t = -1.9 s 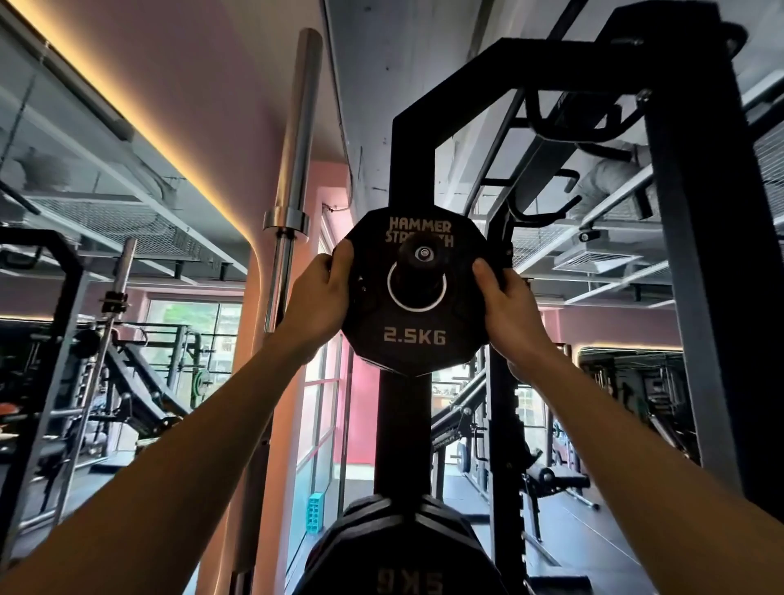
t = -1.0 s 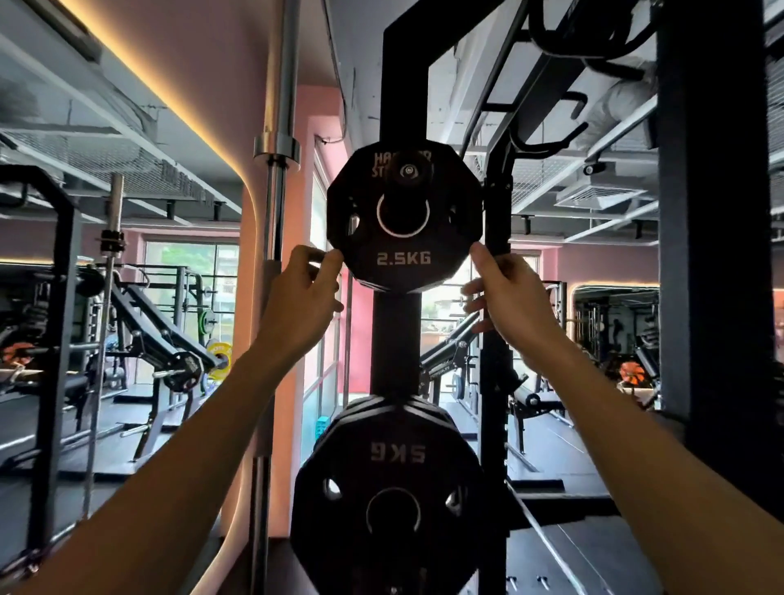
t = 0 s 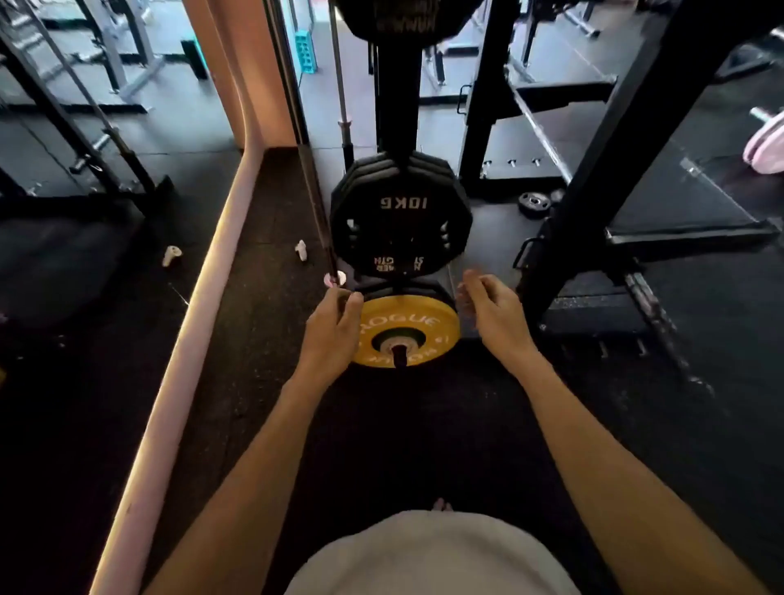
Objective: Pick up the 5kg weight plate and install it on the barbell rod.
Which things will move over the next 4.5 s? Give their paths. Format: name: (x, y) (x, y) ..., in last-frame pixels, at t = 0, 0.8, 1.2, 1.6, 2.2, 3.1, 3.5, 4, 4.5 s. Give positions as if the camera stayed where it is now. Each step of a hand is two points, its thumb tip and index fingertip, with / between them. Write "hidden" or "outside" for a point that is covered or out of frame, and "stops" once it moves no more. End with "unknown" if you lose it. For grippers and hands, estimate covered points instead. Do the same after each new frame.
left hand: (354, 301)/(360, 315) outside/(413, 592) outside outside outside outside outside outside outside
right hand: (467, 285)/(457, 306) outside outside outside outside outside outside outside outside

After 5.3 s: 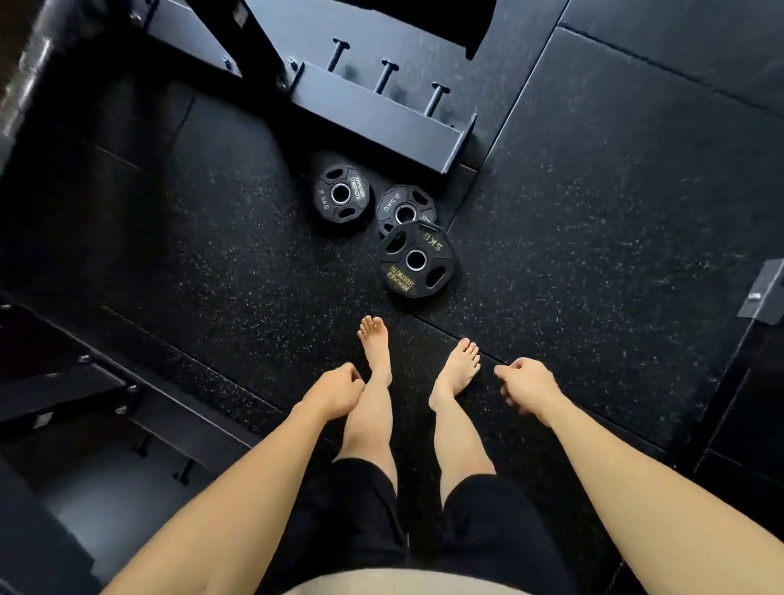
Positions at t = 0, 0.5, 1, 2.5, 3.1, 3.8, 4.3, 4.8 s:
black 5kg weight plate: (416, 260) (416, 260) (417, 262) (67, 316) hidden hidden outside outside
left hand: (359, 381)/(359, 384) (383, 253)/(373, 248) (388, 253)/(387, 244) outside unknown
right hand: (495, 363)/(498, 375) (442, 280)/(451, 287) (441, 275)/(452, 280) outside/(335, 133) unknown

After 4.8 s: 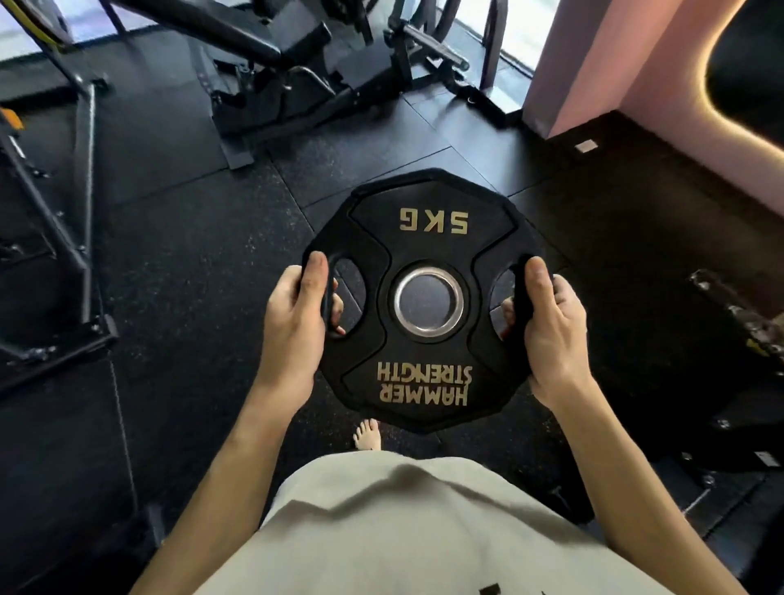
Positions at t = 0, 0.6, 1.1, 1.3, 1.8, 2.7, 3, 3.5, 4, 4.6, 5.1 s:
black 5kg weight plate: (429, 301) (497, 60) outside outside outside outside outside outside outside outside outside
left hand: (317, 254)/(334, 289) (444, 13)/(444, 42) outside outside outside outside outside outside outside outside outside
right hand: (535, 259)/(523, 291) (573, 41)/(558, 72) outside outside outside outside outside outside outside outside outside

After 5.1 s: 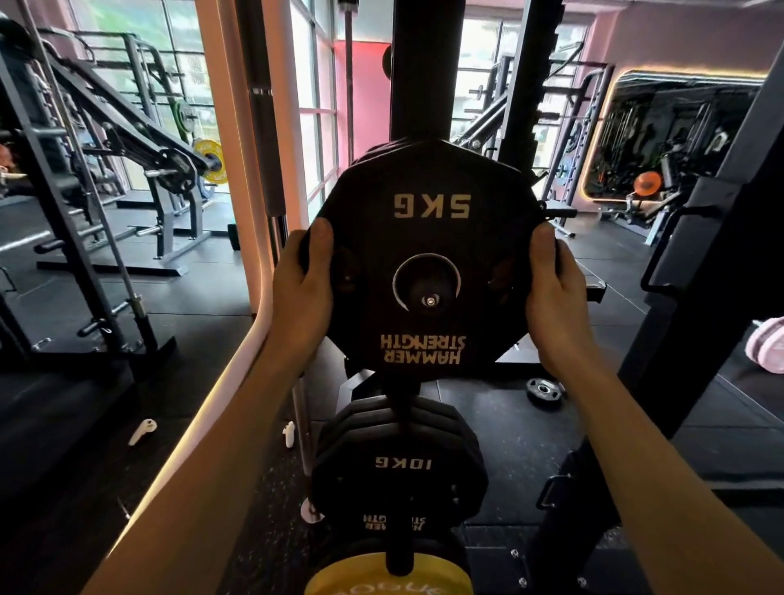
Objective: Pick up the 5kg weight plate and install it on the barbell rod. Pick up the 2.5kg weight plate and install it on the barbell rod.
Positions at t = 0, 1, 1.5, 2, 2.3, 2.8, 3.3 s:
black 5kg weight plate: (426, 272) (423, 257) (425, 259) hidden hidden hidden hidden
left hand: (319, 218)/(341, 231) (341, 231)/(325, 239) (336, 514)/(323, 522) outside outside outside unknown
right hand: (542, 223)/(514, 244) (507, 241)/(509, 243) (521, 494)/(524, 492) outside outside unknown

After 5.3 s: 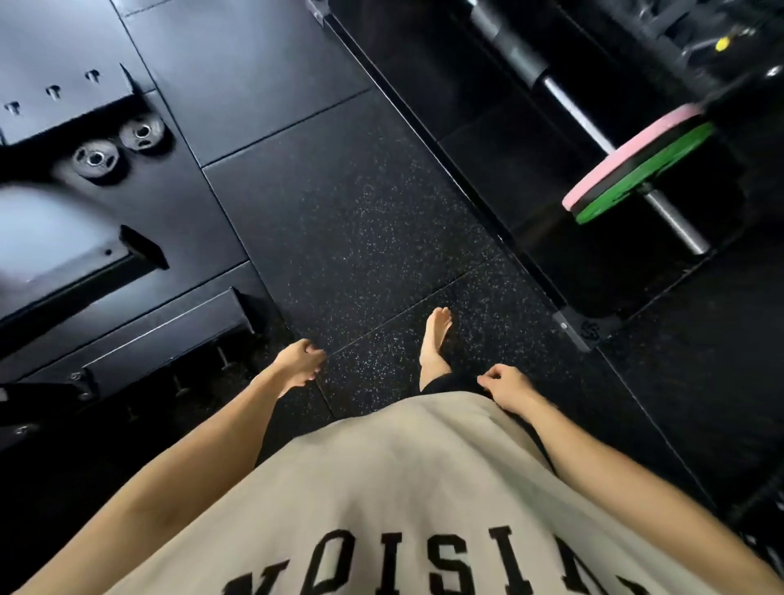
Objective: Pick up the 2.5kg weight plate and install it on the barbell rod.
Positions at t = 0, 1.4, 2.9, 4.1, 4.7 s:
black 2.5kg weight plate: (142, 131) (142, 131) (138, 129) outside outside
left hand: (321, 355)/(320, 361) (149, 103)/(153, 114) (133, 140)/(135, 149) outside outside
right hand: (479, 378)/(480, 383) (221, 22)/(226, 28) (136, 113)/(148, 113) outside outside

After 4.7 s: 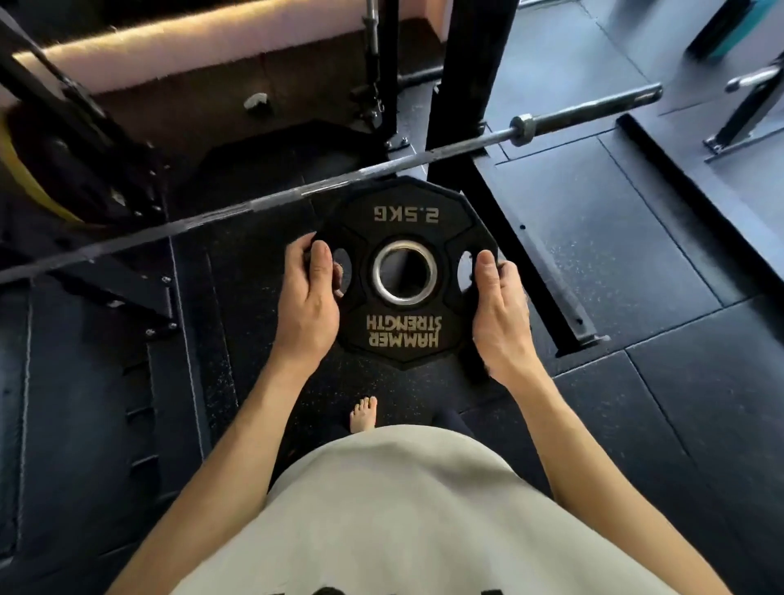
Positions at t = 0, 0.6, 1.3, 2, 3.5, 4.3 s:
black 2.5kg weight plate: (404, 272) outside hidden hidden hidden outside
left hand: (314, 249)/(327, 246) outside unknown
right hand: (485, 252)/(474, 282) (141, 555)/(190, 574) unknown

